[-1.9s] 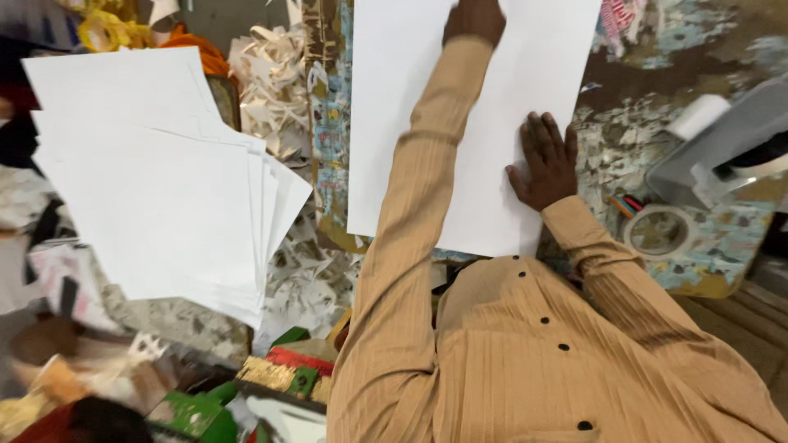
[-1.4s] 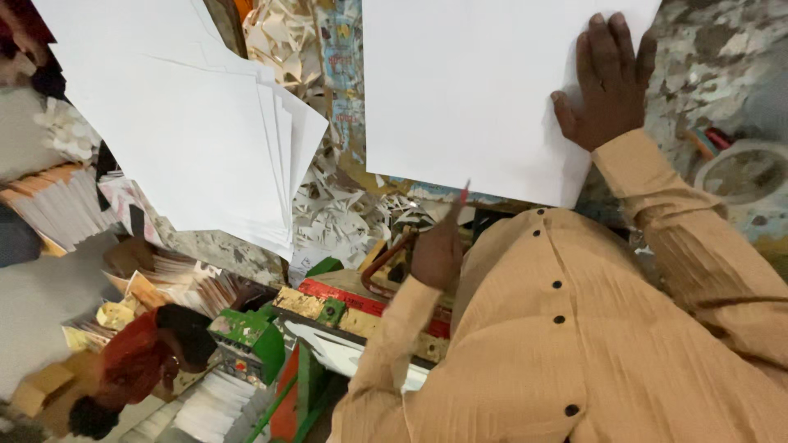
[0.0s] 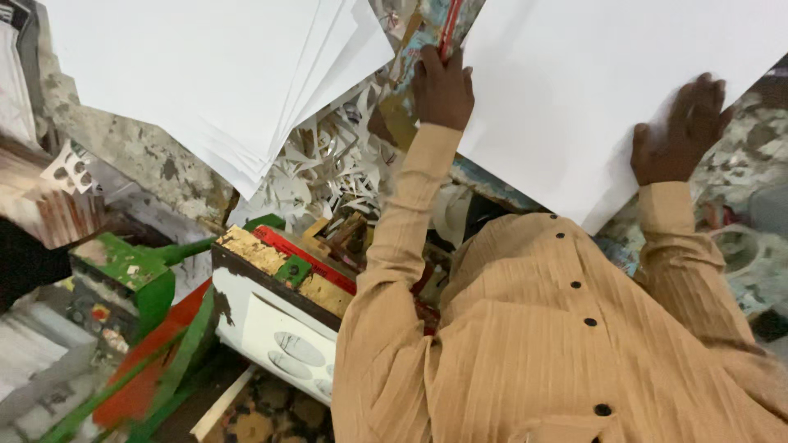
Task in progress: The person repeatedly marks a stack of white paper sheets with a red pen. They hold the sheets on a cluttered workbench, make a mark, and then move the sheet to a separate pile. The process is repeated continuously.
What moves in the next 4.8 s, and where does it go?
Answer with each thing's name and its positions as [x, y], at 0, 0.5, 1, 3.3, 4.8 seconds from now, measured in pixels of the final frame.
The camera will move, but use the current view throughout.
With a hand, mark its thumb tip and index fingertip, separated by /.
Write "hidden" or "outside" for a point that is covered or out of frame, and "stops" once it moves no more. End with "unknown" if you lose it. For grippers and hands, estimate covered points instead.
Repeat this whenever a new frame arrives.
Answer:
red pen: [451, 25] [272, 32] [193, 144] hidden outside
white paper sheet: [603, 68] outside [242, 43] outside outside
left hand: [468, 76]/[456, 57] [305, 59]/[307, 65] [219, 115]/[215, 136] [266, 216]/[222, 164] [578, 50]/outside
right hand: [637, 128]/[683, 90] [662, 130]/[711, 86] [638, 114]/[682, 72] outside [754, 26]/outside

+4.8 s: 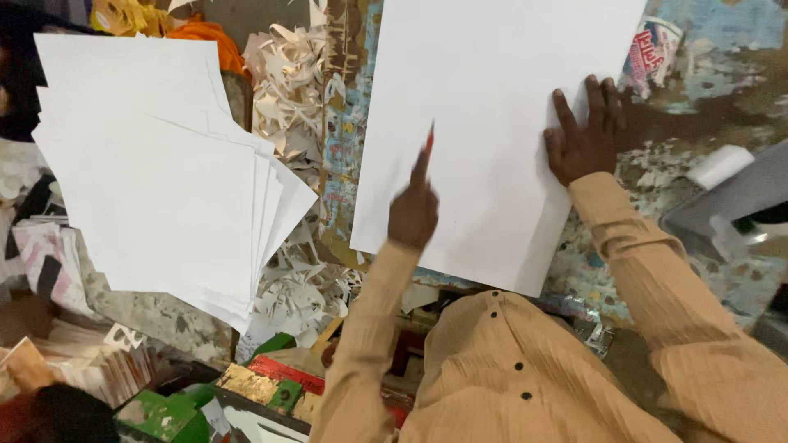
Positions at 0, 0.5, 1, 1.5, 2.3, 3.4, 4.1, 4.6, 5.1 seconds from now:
red pen: [428, 143] [418, 173] [306, 197] [333, 182] [248, 228] [180, 333] [479, 68] [523, 101] [471, 147]
white paper sheet: [492, 123] [492, 123] [492, 123] [471, 112] [473, 134] [182, 208] [150, 205] stops
left hand: [427, 185]/[418, 148] [419, 222]/[420, 176] [343, 211]/[316, 199] [367, 204]/[340, 195] [291, 228]/[286, 227] [192, 299]/[197, 309] [472, 116]/[467, 74] [511, 152]/[512, 106] [465, 179]/[462, 145]
right hand: [551, 129]/[561, 89] [539, 139]/[545, 105] [531, 137]/[536, 106] [517, 135]/[531, 92] [534, 145]/[542, 102] [517, 153]/[535, 114] [565, 122]/[597, 67] [574, 127]/[598, 74] [570, 126]/[595, 76]

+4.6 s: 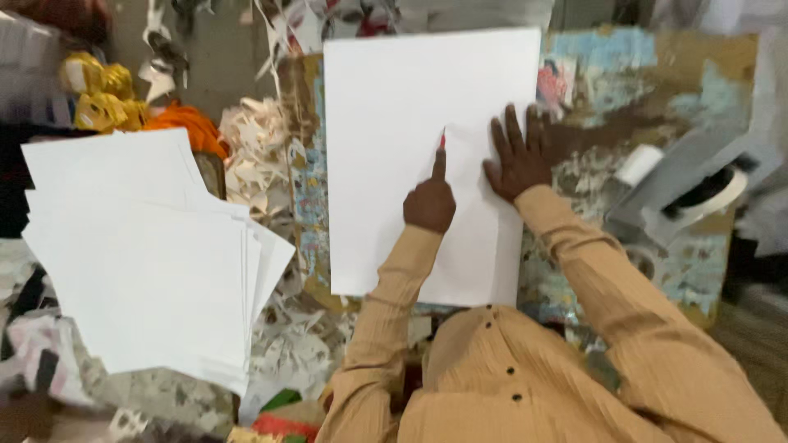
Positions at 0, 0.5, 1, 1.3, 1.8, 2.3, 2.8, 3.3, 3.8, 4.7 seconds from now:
red pen: [442, 144] [398, 190] [370, 182] [319, 319] [290, 188] [131, 336] [141, 385] [390, 129] [437, 115] [376, 58]
white paper sheet: [428, 166] [428, 166] [428, 166] [428, 166] [421, 134] [190, 231] [163, 283] [132, 261] stops
left hand: [440, 188]/[434, 149] [397, 218]/[389, 189] [378, 229]/[371, 193] [327, 350]/[320, 321] [325, 224]/[310, 219] [163, 313]/[168, 325] [177, 350]/[164, 372] [398, 166]/[379, 134] [440, 164]/[430, 119] [381, 100]/[371, 58]
right hand: [486, 161]/[495, 117] [483, 161]/[494, 118] [477, 165]/[488, 126] [460, 157]/[471, 120] [460, 162]/[470, 118] [441, 164]/[460, 118] [443, 169]/[459, 119] [496, 144]/[512, 96] [485, 145]/[504, 94] [485, 150]/[506, 99]

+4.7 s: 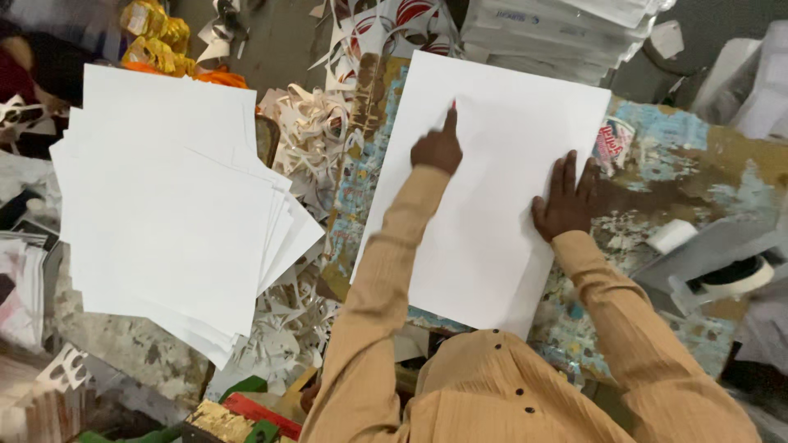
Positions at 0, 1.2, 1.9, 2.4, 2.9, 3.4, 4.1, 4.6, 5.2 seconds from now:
red pen: [453, 108] [311, 238] [158, 375] [310, 231] [520, 76] [405, 343] [418, 166] [330, 278] [342, 220]
white paper sheet: [480, 194] [459, 190] [175, 254] [162, 240] stops
left hand: [449, 143]/[449, 108] [349, 250]/[339, 255] [185, 340]/[183, 352] [325, 256]/[306, 243] [519, 111]/[518, 76] [402, 381]/[398, 339] [415, 201]/[413, 167] [349, 313]/[339, 283] [386, 234]/[376, 237]
right hand: [535, 203]/[561, 163] [528, 207]/[553, 166] [512, 214]/[527, 183] [542, 189]/[558, 154] [544, 184]/[561, 149] [526, 187]/[541, 152] [529, 190]/[544, 155] [530, 193]/[545, 158] [529, 193]/[545, 151]

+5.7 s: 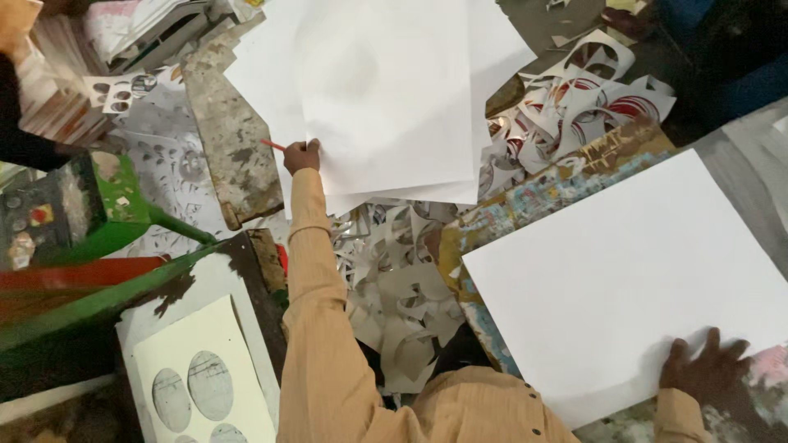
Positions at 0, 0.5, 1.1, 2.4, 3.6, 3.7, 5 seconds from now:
red pen: [275, 145] [281, 157] outside [664, 244] [506, 160] [415, 120] [530, 160]
white paper sheet: [384, 80] [368, 98] [361, 80] [361, 80] [361, 80] [361, 80] hidden
white paper sheet: [634, 289] [634, 289] [634, 289] [634, 289] [645, 249] [561, 159] [433, 65]
left hand: [317, 137]/[310, 145] [321, 157]/[307, 154] [776, 286]/outside [626, 266]/[661, 241] [525, 199]/[513, 198] [451, 152]/[438, 156] [519, 180]/[514, 154]
right hand: [679, 332]/[719, 326] [686, 320]/[731, 315] [723, 349]/[776, 340] [717, 344]/[761, 330] [717, 326]/[776, 311] [716, 323]/[770, 306] [716, 332]/[767, 319]

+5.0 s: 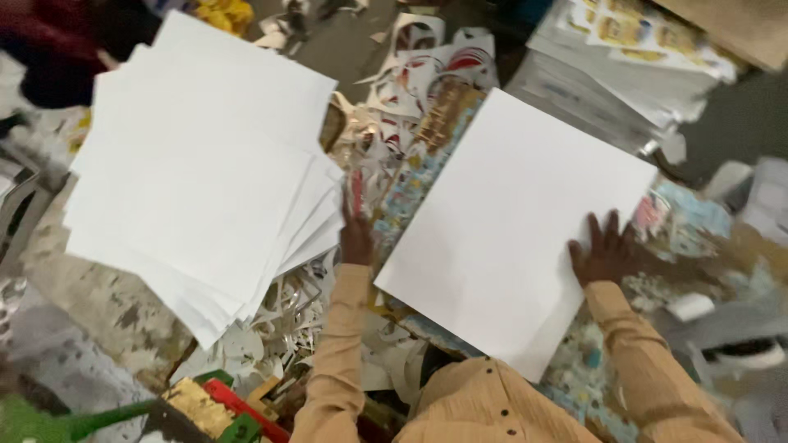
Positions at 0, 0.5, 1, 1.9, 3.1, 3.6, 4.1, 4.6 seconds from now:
red pen: [357, 193] [588, 141] [441, 336] [382, 358] [398, 228] [139, 277] [211, 249] [314, 177]
white paper sheet: [517, 231] [517, 231] [517, 231] [517, 231] [494, 229] [196, 207] [219, 173] [210, 161]
left hand: [358, 214]/[343, 195] [572, 171]/[581, 141] [423, 378]/[425, 339] [377, 395]/[372, 362] [391, 240]/[383, 240] [162, 275]/[160, 286] [220, 250]/[219, 256] [334, 194]/[308, 186]
right hand: [568, 242]/[590, 213] [576, 237]/[599, 209] [558, 249]/[580, 220] [558, 251]/[579, 223] [557, 255]/[581, 223] [544, 254]/[565, 230] [559, 256]/[580, 225] [550, 251]/[571, 225]

